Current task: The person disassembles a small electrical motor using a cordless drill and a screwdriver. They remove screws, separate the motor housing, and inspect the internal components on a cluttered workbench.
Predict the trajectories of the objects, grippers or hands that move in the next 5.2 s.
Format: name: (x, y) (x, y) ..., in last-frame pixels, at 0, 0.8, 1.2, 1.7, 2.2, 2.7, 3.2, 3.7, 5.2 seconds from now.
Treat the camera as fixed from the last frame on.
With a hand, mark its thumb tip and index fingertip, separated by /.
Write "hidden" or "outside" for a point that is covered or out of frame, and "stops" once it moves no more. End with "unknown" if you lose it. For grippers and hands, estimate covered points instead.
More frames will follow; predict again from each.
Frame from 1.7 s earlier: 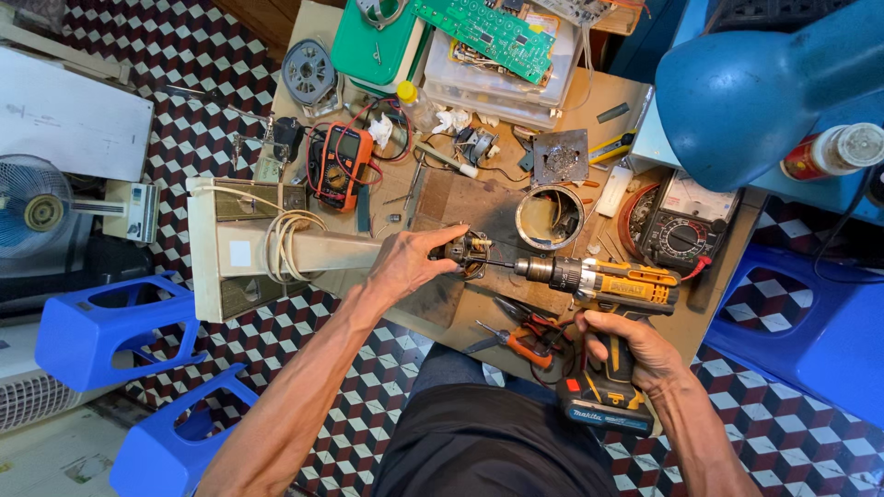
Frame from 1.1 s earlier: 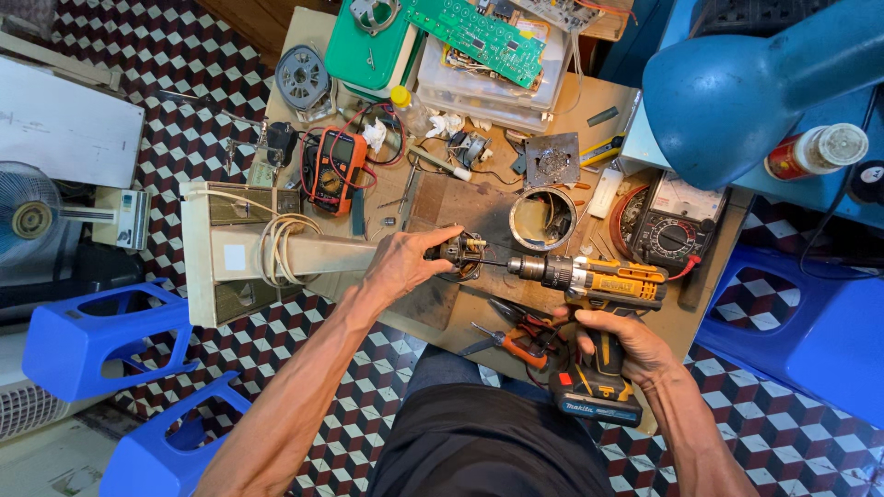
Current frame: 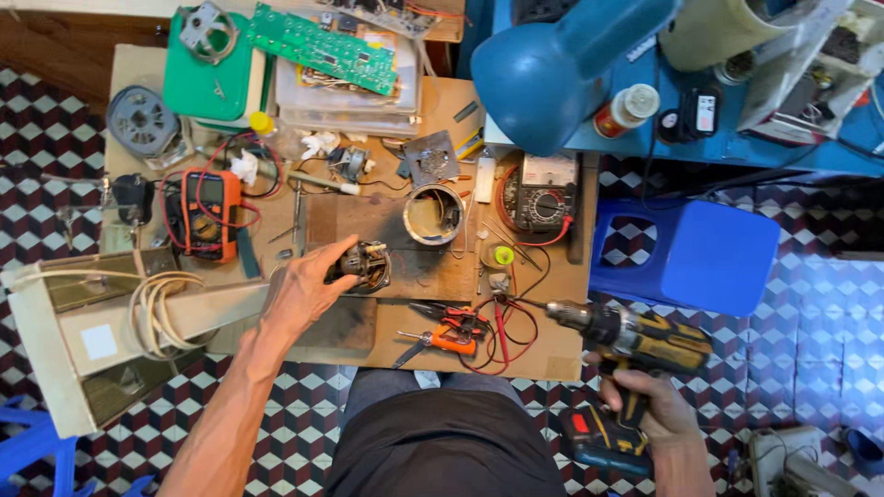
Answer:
yellow and black cordless drill: (646, 348) (550, 325) (536, 325) (509, 380) stops
beige table fan body with exposed motor: (207, 306) (170, 319) (163, 313) (115, 341) (220, 309) (182, 331) (160, 378) (123, 425) (194, 363)
left hand: (353, 281)/(352, 238) (282, 329)/(261, 270) (260, 297)/(274, 270) (183, 352)/(198, 287) (281, 322)/(279, 277) (262, 305)/(260, 262) (251, 349)/(214, 324) (259, 345)/(239, 324) (104, 356)/(58, 322)
right hand: (622, 373)/(608, 342) (519, 348)/(519, 354) (492, 370)/(507, 361) (364, 247)/(366, 222) (367, 285)/(355, 240) (290, 316)/(295, 279) (281, 277)/(331, 312) (273, 331)/(271, 313) (335, 254)/(366, 300)

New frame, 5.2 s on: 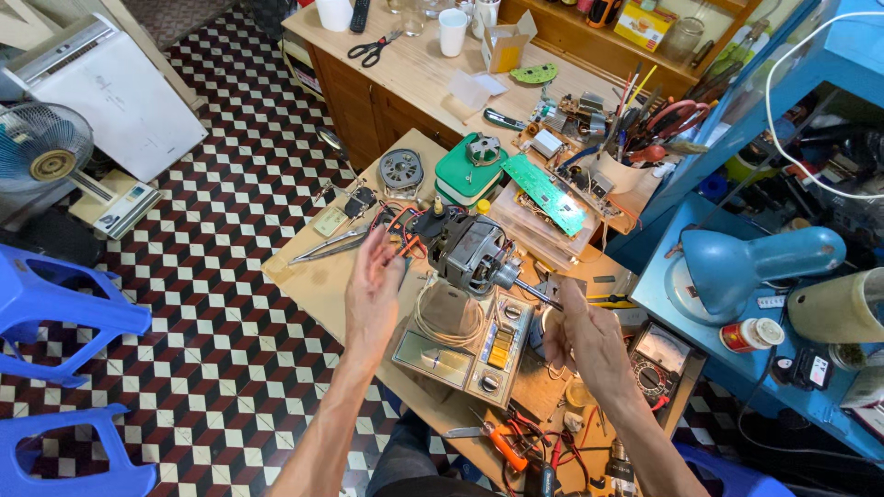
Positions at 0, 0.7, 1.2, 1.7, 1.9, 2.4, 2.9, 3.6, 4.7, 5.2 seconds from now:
left hand: (400, 261)/(382, 229) (436, 213)/(440, 199) (437, 213)/(439, 204) (437, 215)/(438, 203) (437, 215)/(438, 203) (435, 205)/(441, 208) (440, 194)/(445, 191) (383, 200)/(395, 195) (447, 312)/(428, 276) (479, 299)/(445, 266)
right hand: (566, 290)/(551, 334) (557, 293)/(547, 327) (551, 302)/(543, 315) (551, 289)/(543, 334) (544, 307)/(542, 305) (551, 293)/(547, 334) (559, 286)/(540, 315) (560, 292)/(549, 327) (559, 297)/(552, 320) (556, 290)/(550, 331)

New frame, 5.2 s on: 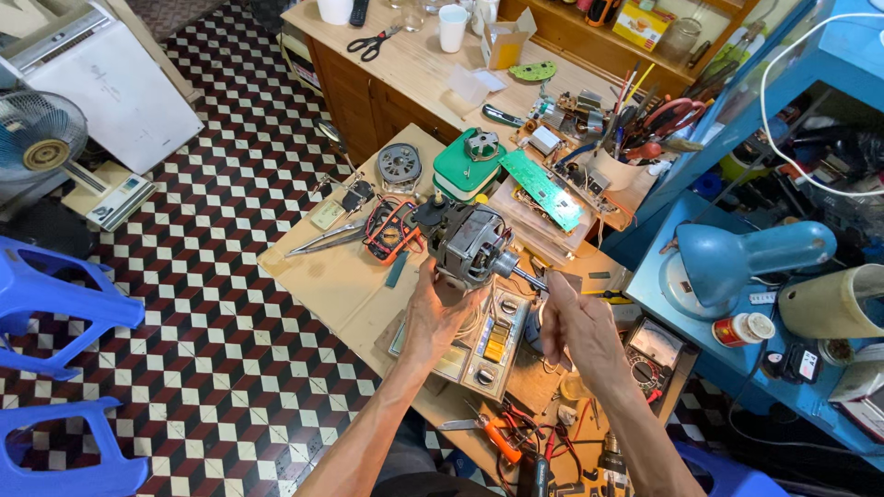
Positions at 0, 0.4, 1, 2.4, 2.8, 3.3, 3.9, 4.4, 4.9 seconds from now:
left hand: (480, 294)/(447, 261) (489, 292)/(458, 265) (494, 291)/(454, 268) (497, 336)/(494, 321) (534, 290)/(549, 272) (543, 272)/(539, 283) (541, 273)/(547, 272) (541, 275)/(547, 276) (543, 275)/(548, 280)
right hand: (557, 285)/(550, 326) (544, 295)/(553, 292) (540, 299)/(552, 286) (563, 277)/(561, 321) (556, 313)/(568, 301) (550, 311)/(568, 297) (562, 320)/(576, 311) (572, 329)/(584, 319) (572, 328)/(583, 317)

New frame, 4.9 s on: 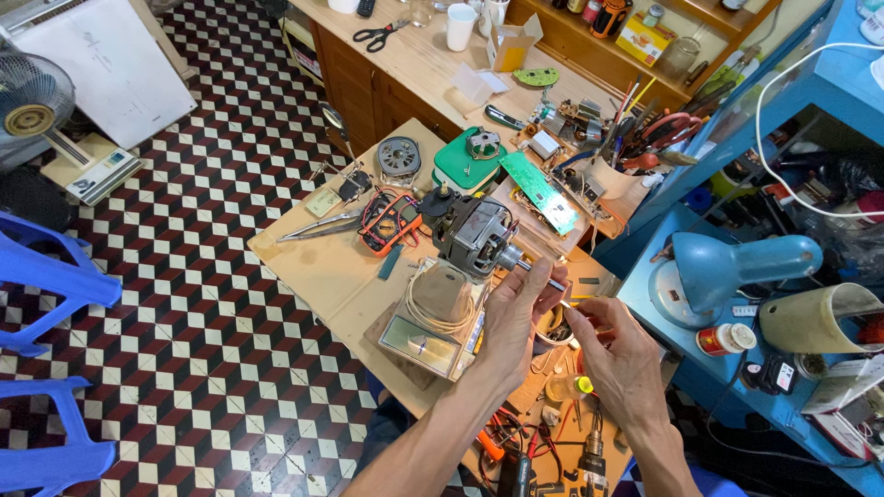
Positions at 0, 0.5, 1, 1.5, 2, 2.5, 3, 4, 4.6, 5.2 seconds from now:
beige table fan body with exposed motor: (452, 280) (455, 282) (455, 278) (452, 278) (454, 281) (456, 282) (464, 276) (468, 271) (469, 274) (462, 277)
left hand: (543, 267)/(547, 272) (537, 278)/(544, 277) (540, 275)/(545, 281) (536, 273)/(543, 276) (543, 278)/(558, 270) (552, 266)/(544, 288) (482, 308)/(477, 306) (493, 275)/(465, 249) (488, 280)/(465, 249) (474, 281)/(462, 244)
right hand: (569, 320)/(579, 310) (581, 299)/(584, 291) (578, 296)/(577, 287) (552, 300)/(562, 285) (567, 281)/(564, 309) (574, 276)/(554, 315) (555, 291)/(564, 281) (565, 264)/(561, 308) (568, 258)/(562, 308) (563, 265)/(546, 312)

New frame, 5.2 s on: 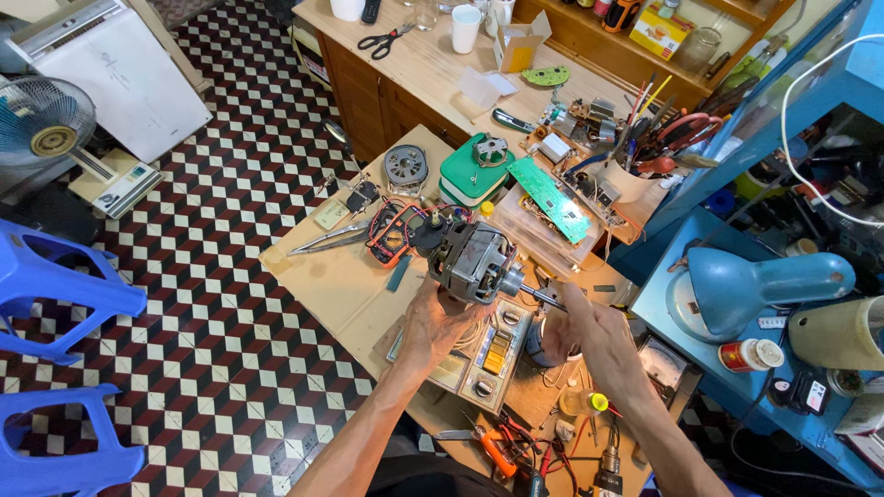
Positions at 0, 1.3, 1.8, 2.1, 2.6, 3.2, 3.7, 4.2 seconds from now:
left hand: (479, 307)/(466, 269) (443, 284)/(452, 281) (436, 276)/(452, 275) (432, 274)/(450, 267) (434, 314)/(447, 317) (535, 299)/(552, 291) (538, 292)/(534, 302) (536, 294)/(546, 287)
right hand: (572, 292)/(555, 341) (560, 311)/(560, 305) (563, 295)/(557, 334) (553, 318)/(557, 298) (567, 308)/(559, 306) (570, 290)/(546, 322) (595, 306)/(564, 338) (613, 376)/(588, 397)

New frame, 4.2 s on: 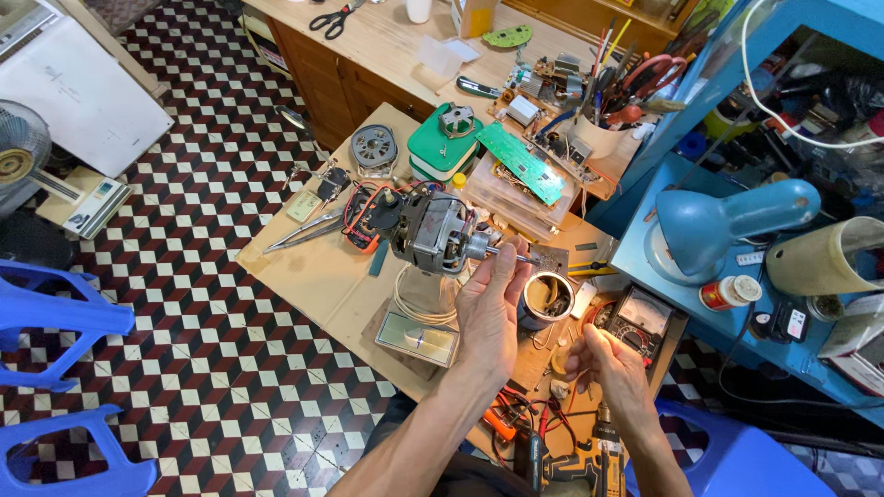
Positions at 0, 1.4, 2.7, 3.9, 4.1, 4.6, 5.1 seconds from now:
beige table fan body with exposed motor: (425, 273) (423, 268) (412, 253) (408, 270) (400, 271) (382, 280) (382, 267)
orange-handled screwdriver: (497, 422) (477, 408) (417, 448) (387, 423) (372, 385) (351, 336) (330, 315)
left hand: (504, 256)/(514, 249) (485, 248)/(491, 253) (428, 271)/(449, 263) (465, 280)/(456, 253) (464, 277)/(458, 246) (393, 182)/(417, 163) (436, 201)/(477, 195)
right hand: (593, 328)/(571, 352) (480, 421)/(481, 401) (413, 465)/(427, 450) (380, 453)/(410, 424) (366, 419)/(398, 397) (368, 367)/(396, 348) (362, 351)/(394, 340)

